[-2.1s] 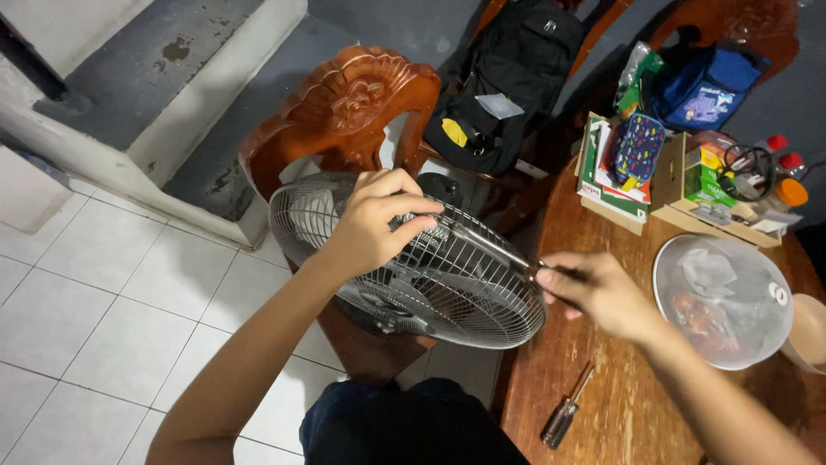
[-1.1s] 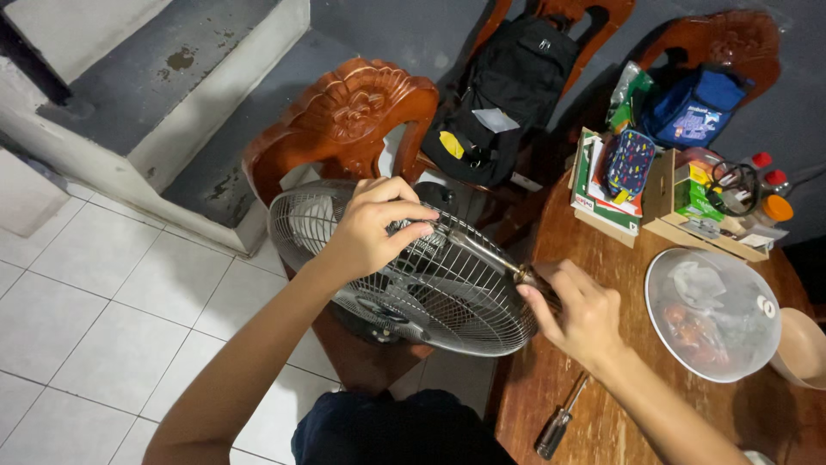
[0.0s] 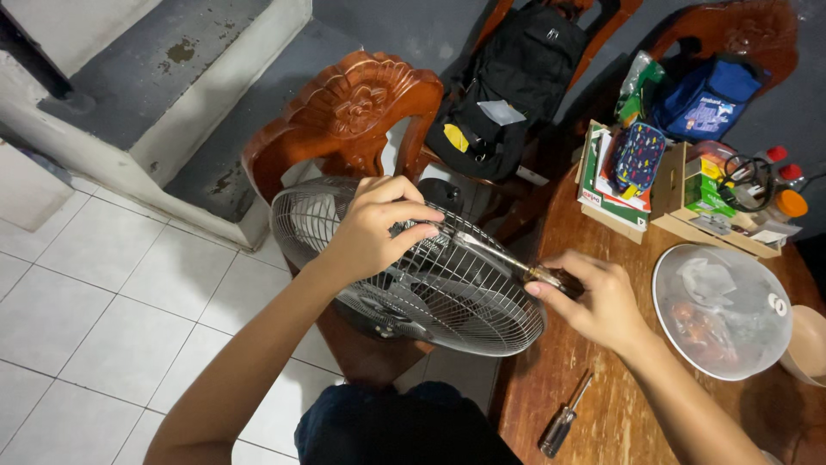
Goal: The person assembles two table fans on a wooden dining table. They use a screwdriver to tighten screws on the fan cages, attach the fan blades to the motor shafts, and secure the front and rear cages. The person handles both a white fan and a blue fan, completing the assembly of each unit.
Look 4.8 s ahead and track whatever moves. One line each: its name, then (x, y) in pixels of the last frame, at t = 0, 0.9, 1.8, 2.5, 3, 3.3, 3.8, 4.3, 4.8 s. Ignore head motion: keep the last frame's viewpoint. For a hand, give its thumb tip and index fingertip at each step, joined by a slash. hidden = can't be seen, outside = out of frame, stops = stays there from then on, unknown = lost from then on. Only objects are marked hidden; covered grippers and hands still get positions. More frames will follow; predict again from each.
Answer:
flathead screwdriver with dark amber handle: (527, 269) (524, 267) (523, 264) (521, 268) (524, 272) (524, 272) (530, 280) (529, 235) (522, 233)
black table fan with silver cage: (408, 270) (405, 267) (404, 267) (408, 270) (409, 270) (407, 270) (406, 265) (398, 255) (391, 254)
left hand: (435, 234)/(438, 220) (433, 231)/(436, 217) (431, 232)/(436, 217) (435, 233)/(437, 217) (437, 233)/(438, 214) (437, 235)/(436, 216) (435, 230)/(437, 213) (415, 227)/(398, 220) (422, 225)/(395, 228)
right hand: (532, 288)/(544, 271) (527, 284)/(534, 265) (531, 286)/(546, 265) (526, 286)/(544, 267) (533, 277)/(538, 291) (527, 291)/(543, 273) (530, 279)/(523, 293) (497, 264)/(513, 253) (489, 261)/(505, 253)

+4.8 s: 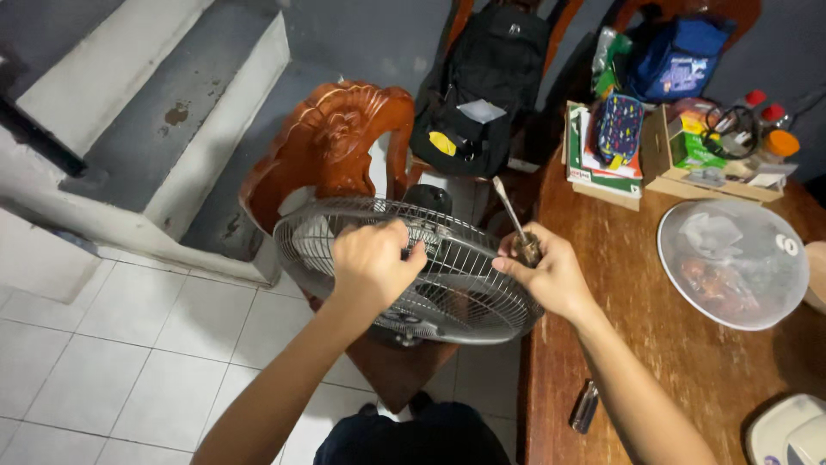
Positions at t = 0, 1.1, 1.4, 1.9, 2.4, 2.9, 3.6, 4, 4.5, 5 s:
flathead screwdriver with dark amber handle: (519, 230) (591, 326) (593, 414) (609, 394) (630, 299) (606, 275) (590, 283) stops
shorter screwdriver with black handle: (586, 404) (571, 384) (570, 381) (577, 373) (604, 291) (605, 268) (587, 270) stops
black table fan with silver cage: (410, 274) (385, 254) (452, 272) stops
white fan base with motor: (790, 434) (790, 434) (790, 434) (790, 434) (790, 434) (790, 434) outside outside outside outside
left hand: (421, 242)/(397, 251) (519, 329)/(521, 315) (553, 384)/(553, 373) (570, 393)/(555, 381) (598, 315)/(584, 288) (584, 286)/(583, 260) (602, 390)/(638, 375) (620, 394)/(650, 374) (722, 464)/(736, 428) (648, 436)/(654, 435)
right hand: (494, 263)/(508, 253) (592, 308)/(578, 311) (601, 412)/(589, 402) (583, 400)/(590, 396) (593, 312)/(604, 289) (620, 344)/(633, 333) outside outside (702, 427)/(723, 431) (666, 436)/(709, 452)

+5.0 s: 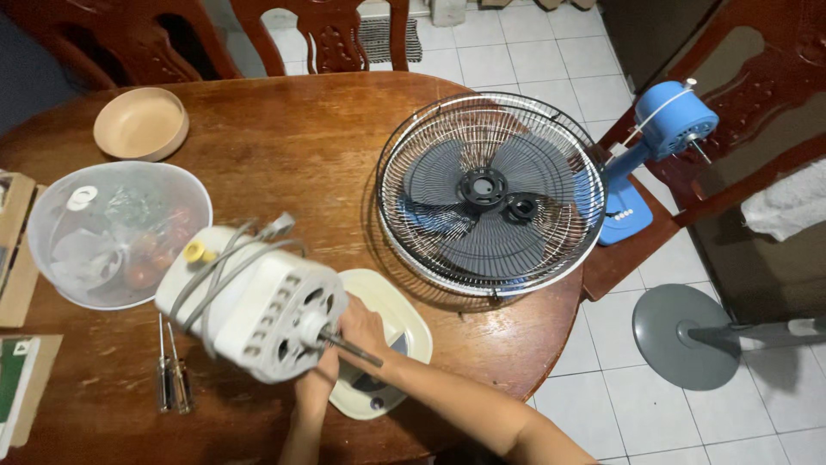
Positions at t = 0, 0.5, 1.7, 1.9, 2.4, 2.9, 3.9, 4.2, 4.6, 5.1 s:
black wire rear fan cage: (484, 189) (484, 189) (482, 172) (497, 163) (441, 242) (328, 350) (286, 320) (283, 328) (275, 308) (277, 316)
black plastic lock nut: (520, 207) hidden (618, 147) (609, 151) (553, 184) (469, 225) (406, 199) (400, 197) (400, 194) (413, 308)
left hand: (331, 330)/(330, 319) (391, 339)/(384, 340) (389, 220)/(393, 223) (407, 228)/(396, 213) outside/(294, 460) outside outside outside (311, 338)/(254, 332) (308, 330)/(244, 324)
right hand: (320, 337)/(326, 298) (495, 209)/(489, 178) (608, 141)/(608, 138) (603, 149)/(601, 140) (558, 164)/(542, 165) (458, 207)/(447, 210) (398, 182)/(389, 180) (394, 176)/(385, 174) (392, 174)/(384, 172) (410, 331)/(405, 298)

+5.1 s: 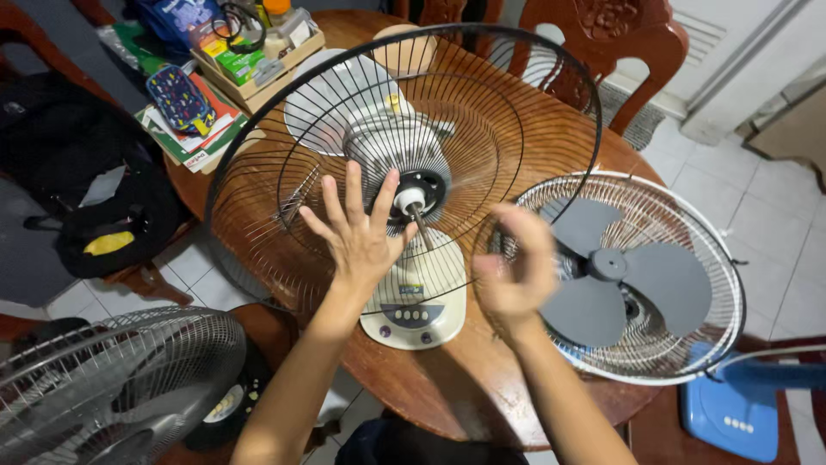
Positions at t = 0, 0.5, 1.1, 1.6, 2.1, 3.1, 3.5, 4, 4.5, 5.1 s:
black plastic lock nut: (503, 245) (420, 234) (409, 207) stops
left hand: (419, 215)/(393, 173) (417, 220)/(391, 173) (389, 209)/(392, 173) (392, 211)/(393, 173) (385, 209)/(394, 172) (386, 209)/(394, 171) (392, 209)/(393, 171) (389, 209)/(393, 172) (393, 209)/(395, 171) (403, 209)/(396, 170)
right hand: (493, 250)/(509, 221) (408, 253)/(434, 218) (392, 221)/(427, 198) (395, 219)/(423, 189) (392, 224)/(421, 189) (395, 224)/(415, 193) (386, 219)/(429, 194) (386, 222)/(429, 192) (392, 227)/(432, 194) (405, 226)/(425, 194)

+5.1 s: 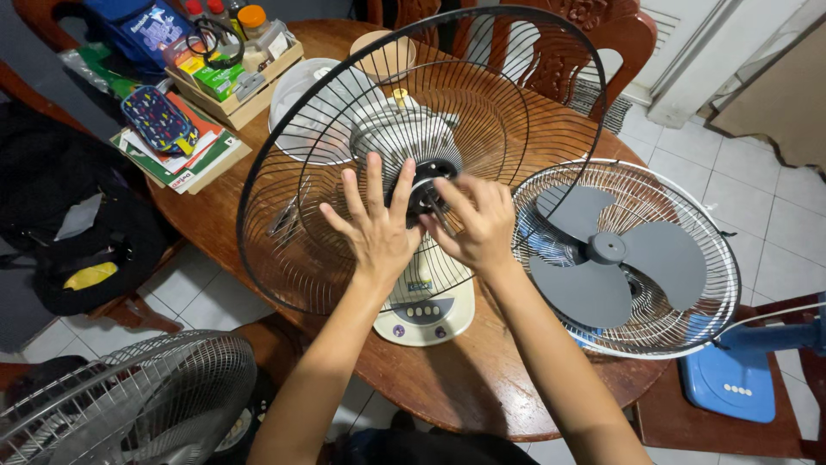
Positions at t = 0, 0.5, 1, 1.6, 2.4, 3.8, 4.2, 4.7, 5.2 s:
right hand: (425, 218)/(445, 184) (421, 216)/(439, 177) (421, 214)/(449, 181) (420, 218)/(452, 176) (433, 204)/(449, 180) (430, 218)/(431, 177) (417, 211)/(452, 186) (433, 203)/(443, 178) (445, 199)/(432, 176)

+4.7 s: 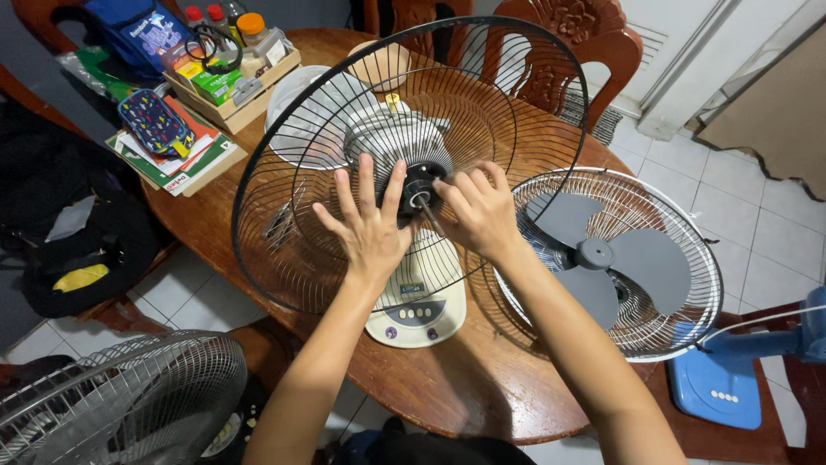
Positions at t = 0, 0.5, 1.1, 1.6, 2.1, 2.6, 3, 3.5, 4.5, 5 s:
right hand: (427, 206)/(438, 182) (439, 203)/(427, 180) (442, 205)/(412, 192) (437, 211)/(429, 181) (423, 217)/(446, 197) (431, 212)/(445, 198) (442, 211)/(429, 179) (440, 216)/(418, 190) (421, 216)/(445, 196) (420, 216)/(443, 193)

